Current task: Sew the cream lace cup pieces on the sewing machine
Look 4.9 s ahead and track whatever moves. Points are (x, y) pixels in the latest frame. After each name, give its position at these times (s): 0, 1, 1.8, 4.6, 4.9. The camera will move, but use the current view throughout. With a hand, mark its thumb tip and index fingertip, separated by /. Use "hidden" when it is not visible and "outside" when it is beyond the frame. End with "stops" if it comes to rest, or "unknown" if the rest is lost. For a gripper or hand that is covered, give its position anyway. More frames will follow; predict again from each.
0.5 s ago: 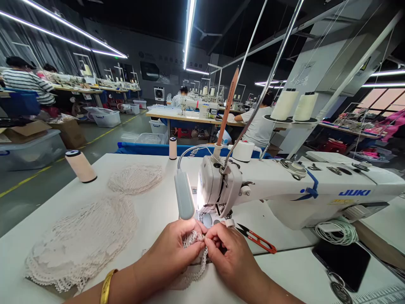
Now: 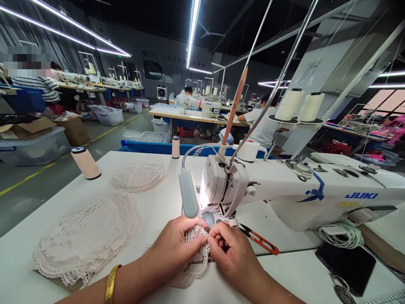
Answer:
cream lace cup piece: (194, 262) (194, 263) (200, 256) (201, 229) (201, 227)
left hand: (205, 238)/(209, 233) (202, 235)/(190, 243) (198, 233)/(199, 246) (192, 257)/(196, 260) (191, 226)/(199, 230)
right hand: (211, 236)/(212, 246) (211, 233)/(212, 244) (212, 232)/(209, 242) (212, 239)/(206, 244) (212, 227)/(213, 239)

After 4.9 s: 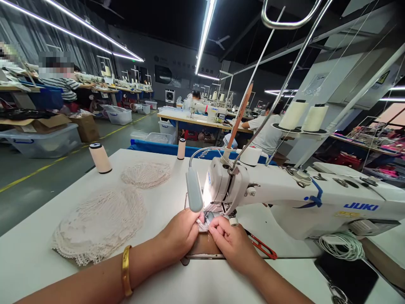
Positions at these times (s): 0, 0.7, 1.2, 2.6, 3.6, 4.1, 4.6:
cream lace cup piece: (202, 225) (201, 227) (202, 229) (203, 225) (216, 231) (210, 227) (207, 228)
left hand: (193, 222)/(200, 227) (200, 229)/(202, 239) (196, 244)/(195, 255) (195, 228)/(192, 238) (196, 234)/(193, 243) (199, 238)/(201, 246) (198, 234)/(201, 242)
right hand: (212, 225)/(213, 237) (211, 230)/(211, 240) (216, 238)/(207, 243) (216, 231)/(207, 233) (241, 218)/(235, 223) (218, 240)/(207, 236) (217, 236)/(208, 238)

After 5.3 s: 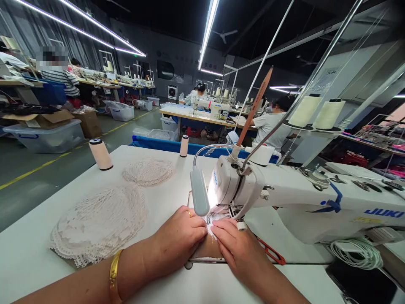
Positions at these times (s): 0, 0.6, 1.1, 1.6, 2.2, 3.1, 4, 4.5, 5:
cream lace cup piece: (211, 226) (206, 221) (194, 197) (166, 164) (149, 174) stops
cream lace cup piece: (99, 221) (99, 221) (99, 221) (99, 221) (99, 221) (105, 237) (170, 288) (196, 278) (213, 279)
left hand: (202, 232)/(203, 241) (204, 208)/(204, 214) (209, 182)/(207, 184) (175, 147)/(173, 146) (143, 159)/(140, 154) (114, 228)/(107, 221) (176, 267)/(184, 267) (198, 245)/(193, 242) (212, 250)/(203, 251)
right hand: (225, 236)/(209, 231) (220, 231)/(209, 218) (221, 236)/(209, 228) (219, 237)/(209, 231) (219, 237)/(209, 232) unknown

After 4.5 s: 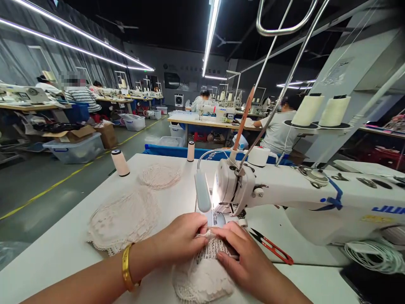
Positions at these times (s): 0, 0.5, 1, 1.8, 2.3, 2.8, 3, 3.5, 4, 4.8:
cream lace cup piece: (204, 270) (219, 271) (219, 272) (219, 272) (218, 279) (219, 270) (218, 266) (221, 261) (221, 261) (220, 226)
left hand: (205, 242)/(200, 239) (218, 245)/(209, 246) (220, 242)/(220, 249) (219, 239)/(223, 250) (222, 261)/(219, 271) (208, 234)/(211, 246) (210, 233)/(212, 244) (210, 236)/(214, 240) (211, 235)/(214, 239) (208, 224)/(212, 233)
right hand: (218, 252)/(209, 233) (224, 250)/(230, 253) (219, 241)/(221, 244) (221, 241)/(224, 247) (218, 255)/(228, 262) (223, 229)/(222, 233) (225, 236)/(217, 232) (228, 230)/(218, 229) (228, 229)/(221, 231) (230, 226)/(223, 229)

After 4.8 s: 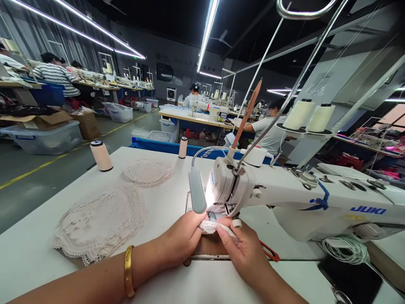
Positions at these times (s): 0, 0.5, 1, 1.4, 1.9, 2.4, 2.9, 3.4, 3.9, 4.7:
cream lace cup piece: (212, 226) (211, 226) (209, 235) (209, 232) (210, 230) (209, 225) (211, 228) (213, 225) (210, 222) (204, 221)
left hand: (199, 225)/(204, 234) (206, 242)/(200, 240) (205, 251)/(204, 263) (204, 243)/(202, 256) (201, 234)/(205, 243) (206, 236)/(201, 239) (202, 242)/(199, 257) (199, 237)/(201, 247) (198, 229)/(200, 241) (201, 227)/(195, 228)
right hand: (222, 227)/(215, 230) (219, 222)/(216, 230) (212, 256)/(217, 265) (213, 247)/(220, 259) (210, 241)/(211, 236) (218, 224)/(212, 229) (223, 254)/(209, 256) (224, 247)/(209, 244) (224, 241)/(208, 239) (222, 237)/(205, 229)

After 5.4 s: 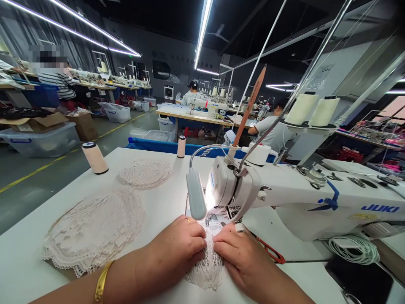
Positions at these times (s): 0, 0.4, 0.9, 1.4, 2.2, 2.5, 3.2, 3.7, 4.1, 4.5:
cream lace cup piece: (209, 256) (208, 250) (212, 232) (212, 229) (209, 223) (202, 223) (179, 268) (202, 278) stops
left hand: (202, 247)/(200, 257) (202, 240)/(200, 250) (198, 255)/(205, 264) (198, 249)/(198, 260) (200, 229)/(203, 231) (197, 230)/(201, 215) (183, 221)/(181, 225) (201, 234)/(202, 245) (200, 234)/(213, 234) (198, 232)/(206, 241)
right hand: (225, 249)/(212, 254) (226, 246)/(213, 251) (227, 248)/(212, 252) (226, 249)/(212, 253) (227, 234)/(209, 219) (227, 235)/(210, 225) outside/(189, 303) (214, 243)/(212, 251) stops

